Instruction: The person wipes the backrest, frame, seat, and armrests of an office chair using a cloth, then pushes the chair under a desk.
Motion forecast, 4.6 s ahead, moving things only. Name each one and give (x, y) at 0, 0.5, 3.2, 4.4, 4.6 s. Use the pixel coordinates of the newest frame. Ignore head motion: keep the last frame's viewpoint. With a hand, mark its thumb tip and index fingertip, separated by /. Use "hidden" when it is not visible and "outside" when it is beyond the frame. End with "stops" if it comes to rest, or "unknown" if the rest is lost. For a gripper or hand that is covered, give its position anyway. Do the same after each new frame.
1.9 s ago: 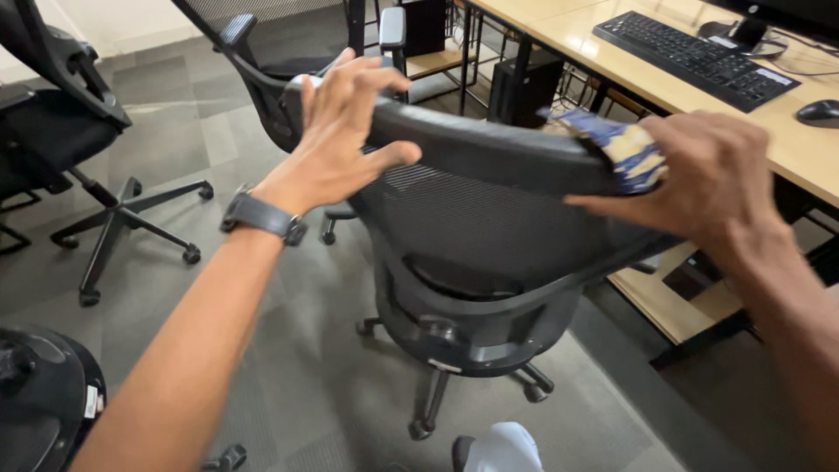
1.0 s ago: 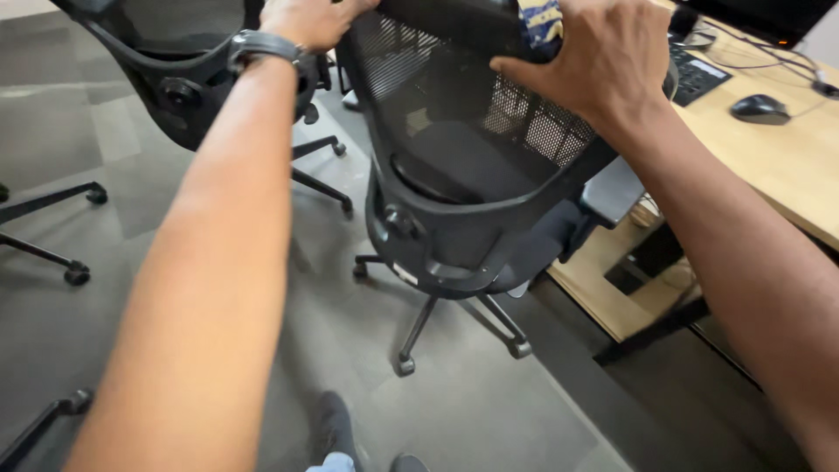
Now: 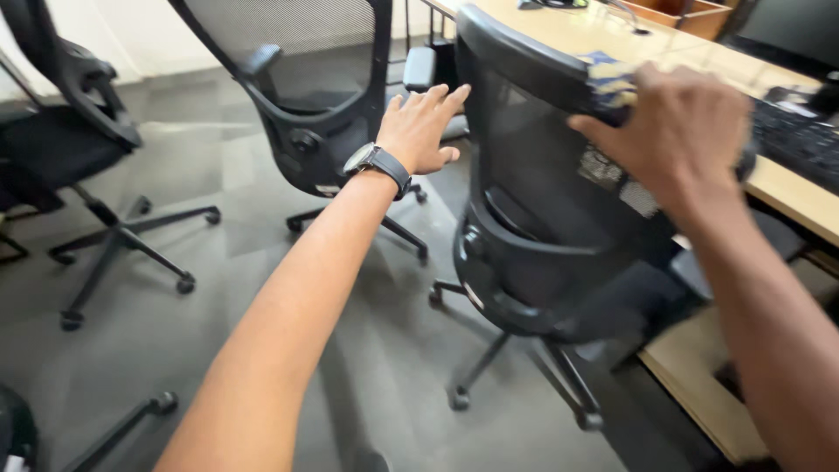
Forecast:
black mesh office chair: (564, 223) (562, 205) (484, 157) stops
black mesh office chair: (321, 111) (321, 111) (313, 110) (266, 130) (260, 127)
blue and beige patterned cloth: (608, 83) (652, 111) hidden (349, 4) (287, 16)
left hand: (455, 157)/(464, 83) (300, 85)/(284, 13) (276, 18)/outside (270, 31)/(249, 39) (242, 28)/(239, 30)
right hand: (576, 128)/(650, 100) (612, 153)/(677, 130) (713, 227)/(703, 231) (334, 46)/outside (269, 48)/(277, 7)

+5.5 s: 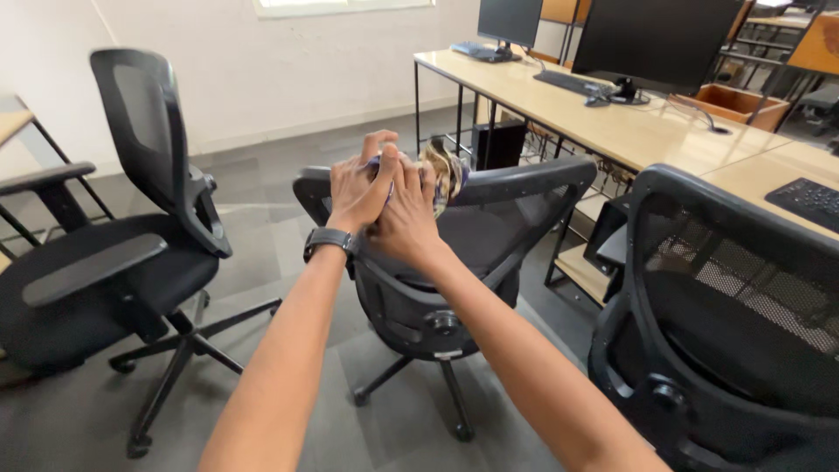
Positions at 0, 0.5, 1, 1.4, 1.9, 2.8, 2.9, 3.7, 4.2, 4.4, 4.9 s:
black mesh office chair: (433, 282) (432, 282) (431, 289) (427, 294) (431, 295) (438, 302) (443, 304) (443, 286) (447, 285) (444, 280) (442, 276)
blue and beige patterned cloth: (437, 174) (368, 170) (325, 200) (318, 206) (295, 211) (425, 220) (474, 208) (536, 210) (543, 253) (574, 184) (468, 302)
left hand: (394, 154)/(393, 148) (359, 158)/(364, 152) (336, 169)/(337, 180) (352, 176)/(354, 174) (328, 171)/(331, 181) (439, 148)/(443, 121) (473, 182)/(460, 136) (434, 166)/(418, 172) (405, 176)/(401, 183) (408, 174)/(402, 183) (426, 174)/(417, 186)
right hand: (371, 214)/(379, 155) (485, 169)/(493, 183) (439, 177)/(455, 197) (447, 179)/(457, 199) (442, 181)/(452, 196) (441, 180)/(447, 167) (502, 160)/(515, 135) (592, 168)/(583, 157) (536, 236)/(523, 230) (548, 208)/(557, 208) (450, 321)/(475, 290)

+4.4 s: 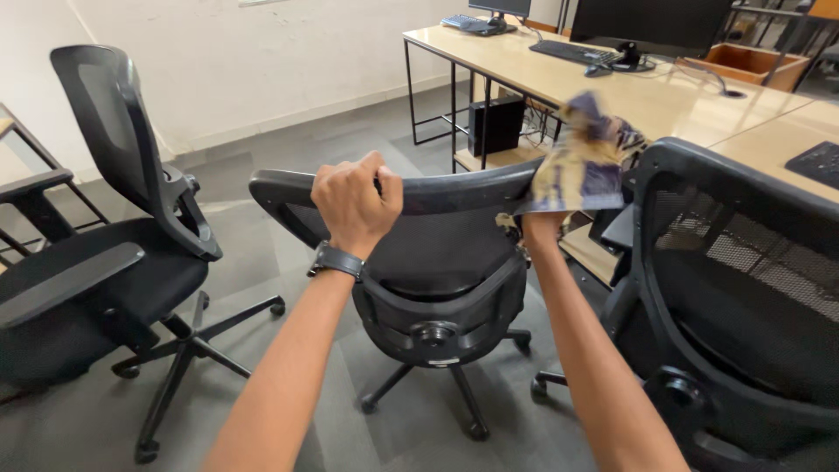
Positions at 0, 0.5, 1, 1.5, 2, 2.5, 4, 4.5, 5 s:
black mesh office chair: (433, 286) (429, 284) (428, 291) (426, 296) (433, 308) (434, 302) (412, 302) (418, 285) (423, 286)
blue and beige patterned cloth: (579, 164) (468, 300) (488, 290) (452, 322) (360, 322) (371, 298) (479, 322) (459, 308) (527, 253)
left hand: (385, 168)/(379, 179) (403, 169)/(395, 182) (430, 172)/(412, 188) (370, 204)/(329, 208) (429, 220)/(394, 232) (440, 219)/(417, 220) (401, 198)/(352, 202) (384, 192)/(336, 195) (376, 194)/(331, 191)
right hand: (551, 193)/(561, 191) (450, 321)/(475, 287) (480, 285)/(506, 262) (439, 335)/(458, 303) (334, 337)/(349, 300) (357, 307)/(381, 273) (497, 325)/(488, 294) (430, 326)/(455, 291) (505, 270)/(519, 243)

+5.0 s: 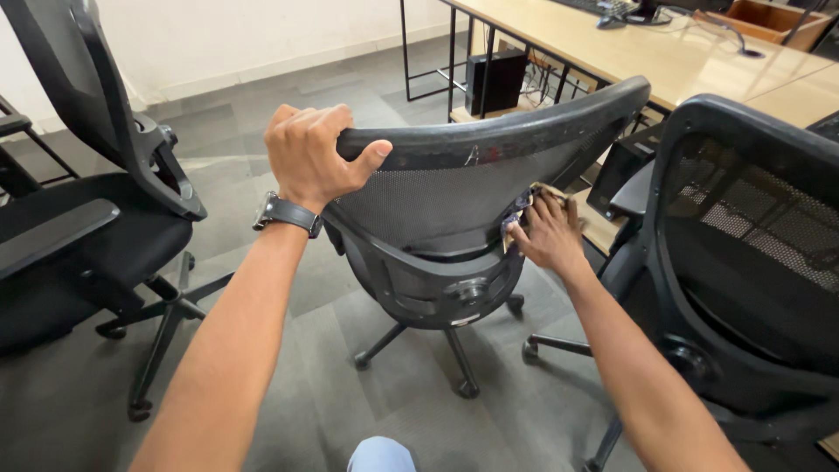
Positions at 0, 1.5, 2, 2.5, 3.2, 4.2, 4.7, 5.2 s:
black mesh office chair: (439, 243) (455, 224) (454, 217) (456, 216) (447, 216) (447, 218) (431, 235) (448, 234)
blue and beige patterned cloth: (535, 214) (505, 275) (513, 277) (490, 282) (440, 315) (438, 298) (484, 294) (454, 285)
left hand: (393, 142)/(342, 139) (483, 139)/(429, 125) (486, 139)/(428, 129) (487, 132)/(430, 121) (493, 125)/(429, 122) (502, 121)/(439, 121) (557, 122)/(500, 110) (498, 147)/(425, 134)
right hand: (512, 230)/(527, 203) (502, 248)/(503, 251) (497, 257)/(510, 251) (492, 309)/(484, 279) (459, 308)/(458, 301) (467, 277)/(463, 270) (498, 277)/(489, 273) (443, 308)/(437, 283)

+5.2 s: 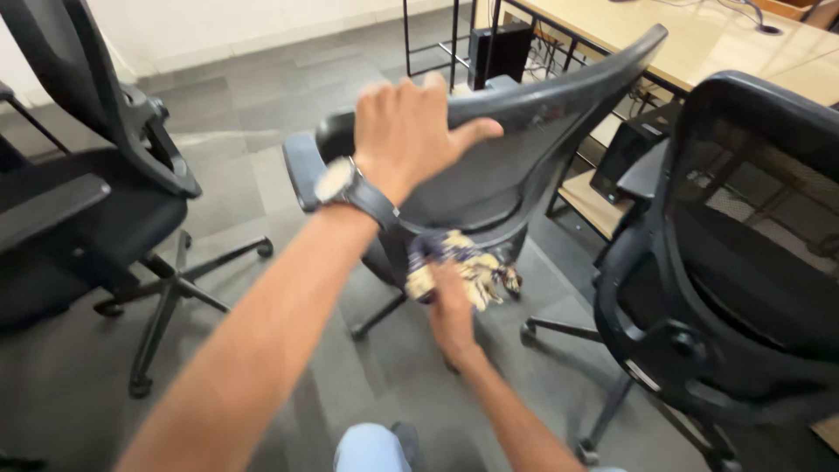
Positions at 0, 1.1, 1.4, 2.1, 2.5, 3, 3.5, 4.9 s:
black mesh office chair: (452, 216) (451, 209) (456, 205) (444, 206) (435, 211) (446, 198) (453, 199) (461, 203)
blue and beige patterned cloth: (456, 267) (481, 281) (476, 284) (357, 262) (411, 260) (439, 299) (420, 276) (511, 255)
left hand: (505, 127)/(429, 113) (550, 119)/(482, 119) (550, 119)/(483, 120) (547, 116)/(485, 115) (542, 115)/(485, 106) (536, 116)/(469, 114) (530, 113)/(466, 106) (516, 105)/(454, 98)
right hand: (446, 290)/(440, 265) (494, 303)/(470, 277) (484, 298)/(474, 272) (387, 266)/(393, 255) (391, 248)/(391, 223) (436, 315)/(419, 300) (433, 291)/(421, 275) (487, 260)/(518, 232)

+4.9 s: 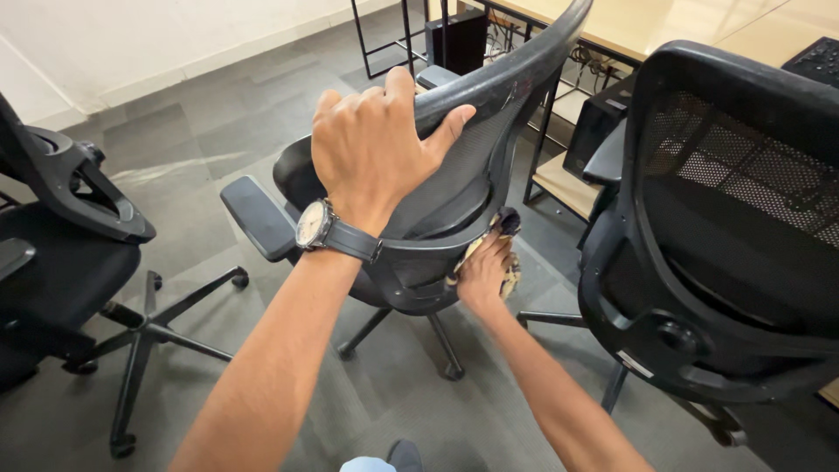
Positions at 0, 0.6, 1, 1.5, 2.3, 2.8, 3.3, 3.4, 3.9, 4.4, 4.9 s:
black mesh office chair: (426, 223) (425, 220) (424, 217) (427, 222) (422, 222) (412, 233) (397, 223) (398, 223) (412, 219) (415, 216) (406, 219)
blue and beige patterned cloth: (496, 256) (465, 286) (490, 280) (496, 269) (491, 287) (448, 356) (455, 285) (438, 298) (509, 265) (400, 331) (514, 236)
left hand: (470, 110)/(401, 110) (474, 112)/(406, 113) (474, 113)/(406, 110) (469, 112)/(404, 108) (465, 114)/(399, 114) (425, 133)/(360, 122) (321, 144)/(254, 123) (320, 145)/(260, 123) (337, 147)/(272, 125) (337, 145)/(274, 133) (336, 140)/(266, 132)
right hand: (472, 265)/(500, 231) (437, 288)/(467, 268) (475, 274)/(501, 241) (468, 268)/(488, 246) (477, 273)/(502, 242) (456, 330)/(450, 336) (456, 276)/(447, 267) (456, 285)/(438, 279) (513, 242)/(492, 232) (465, 273)/(450, 269) (528, 210)/(513, 205)

